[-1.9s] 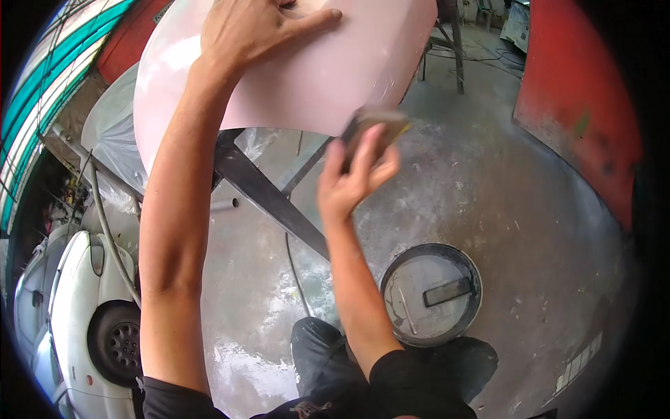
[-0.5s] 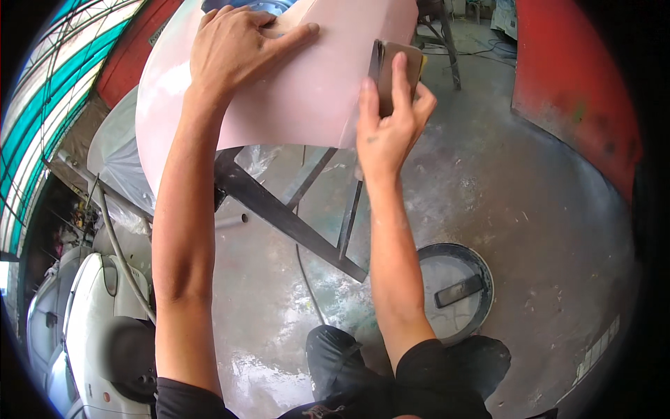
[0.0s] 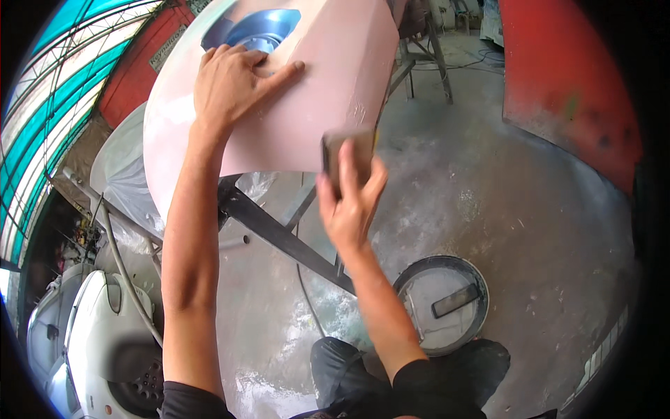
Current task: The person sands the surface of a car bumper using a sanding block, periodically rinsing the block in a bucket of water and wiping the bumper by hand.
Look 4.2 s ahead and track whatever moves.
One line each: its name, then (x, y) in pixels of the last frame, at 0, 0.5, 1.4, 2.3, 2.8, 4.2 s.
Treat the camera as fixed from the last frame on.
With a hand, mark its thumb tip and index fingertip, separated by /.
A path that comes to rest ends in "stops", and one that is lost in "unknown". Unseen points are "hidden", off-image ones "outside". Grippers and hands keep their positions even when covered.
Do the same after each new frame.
sanding block wrapped in sandpaper: (349, 159) (361, 126) (385, 76) (376, 84) (372, 127) (349, 155)
right hand: (320, 175)/(343, 143) (335, 140)/(362, 102) (365, 71)/(389, 47) (355, 87)/(378, 56) (343, 141)/(371, 107) (322, 169)/(346, 136)

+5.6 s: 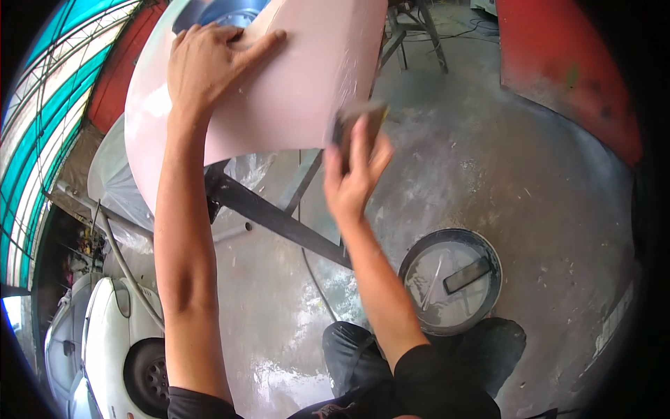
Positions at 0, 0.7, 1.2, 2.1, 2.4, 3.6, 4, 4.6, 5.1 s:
sanding block wrapped in sandpaper: (357, 132) (377, 76) (361, 116) (359, 132) (366, 97) (353, 126) (346, 167) (370, 85) (356, 119)
left hand: (282, 44)/(235, 37) (280, 48)/(235, 41) (274, 47)/(229, 41) (274, 46)/(231, 41) (270, 50)/(228, 45) (271, 51)/(227, 43) (262, 48)/(221, 42) (268, 51)/(225, 43) (272, 50)/(229, 45)
right hand: (323, 146)/(358, 118) (347, 88)/(381, 57) (333, 133)/(365, 100) (337, 131)/(369, 100) (339, 109)/(369, 80) (323, 142)/(359, 114) (317, 183)/(351, 155) (340, 96)/(370, 66) (332, 134)/(362, 102)

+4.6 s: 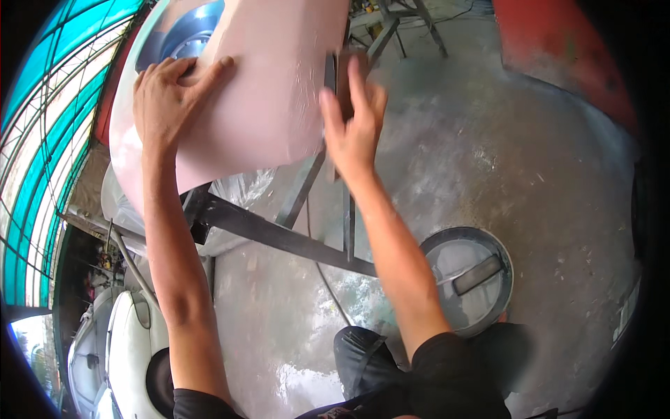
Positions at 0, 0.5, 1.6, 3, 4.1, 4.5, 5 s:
sanding block wrapped in sandpaper: (347, 84) (336, 124) (341, 55) (326, 147) (315, 168) (314, 170) (333, 125)
right hand: (315, 100)/(344, 63) (312, 142)/(340, 104) (314, 71)/(342, 33) (295, 163)/(323, 134) (289, 183)/(313, 153) (287, 186)/(311, 158) (298, 145)/(329, 112)

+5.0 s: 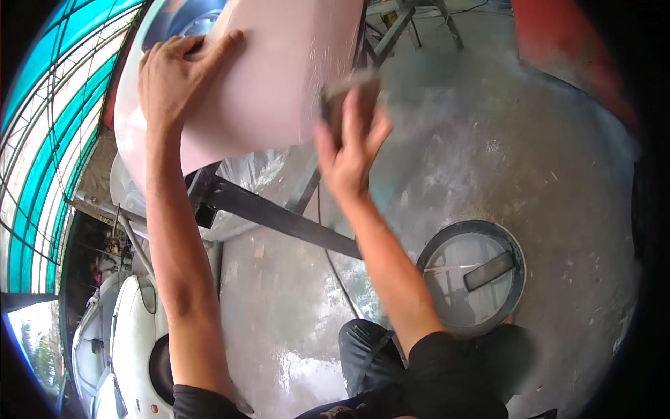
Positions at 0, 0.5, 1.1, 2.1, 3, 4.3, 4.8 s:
sanding block wrapped in sandpaper: (350, 107) (368, 88) (322, 163) (344, 112) (339, 175) (353, 96) (348, 114)
right hand: (312, 126)/(347, 92) (323, 103)/(364, 71) (299, 174)/(322, 147) (307, 129)/(338, 94) (313, 193)/(330, 169) (309, 121)/(333, 90) (310, 129)/(341, 99)

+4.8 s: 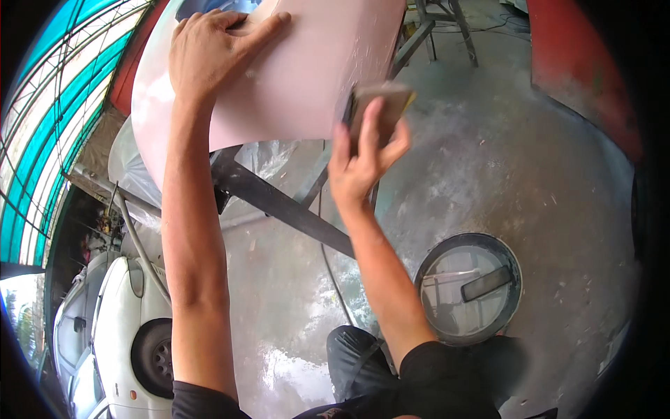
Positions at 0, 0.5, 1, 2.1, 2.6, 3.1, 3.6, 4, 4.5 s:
sanding block wrapped in sandpaper: (377, 115) (338, 160) (366, 83) (359, 133) (411, 113) (374, 110) (384, 99) (381, 94) (343, 144)
right hand: (336, 125)/(373, 99) (312, 169)/(330, 147) (326, 102)/(355, 66) (324, 141)/(360, 118) (396, 106)/(430, 97) (339, 125)/(371, 95) (351, 114)/(386, 82) (351, 110)/(381, 79) (317, 159)/(337, 130)

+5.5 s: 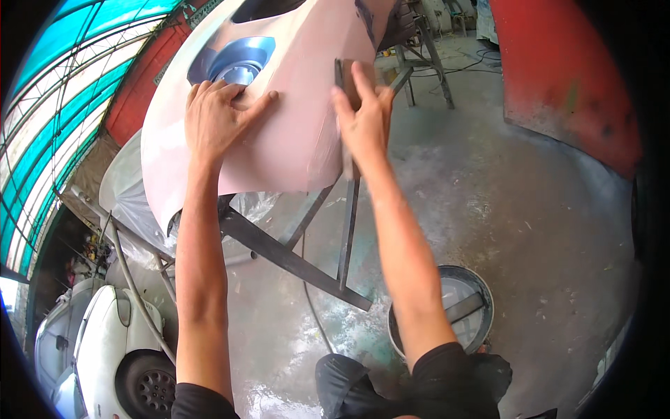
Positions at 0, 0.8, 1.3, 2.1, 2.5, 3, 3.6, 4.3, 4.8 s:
sanding block wrapped in sandpaper: (354, 94) (489, 244) (499, 243) (505, 246) (507, 250) (500, 246) (483, 244) (474, 243) (445, 252)
left hand: (272, 100)/(241, 95) (218, 71)/(206, 61) (333, 131)/(293, 43) (384, 279)/(391, 241) (436, 332)/(423, 332) (421, 262)/(408, 264) (365, 55)/(342, 1) (321, 226)/(317, 135) (259, 245)/(285, 177)
right hand: (331, 98)/(354, 67) (504, 234)/(504, 232) (515, 232)/(514, 233) (520, 236)/(519, 238) (523, 239)/(520, 242) (516, 236)/(513, 236) (499, 233)/(498, 234) (487, 232)/(487, 231) (444, 239)/(447, 229)

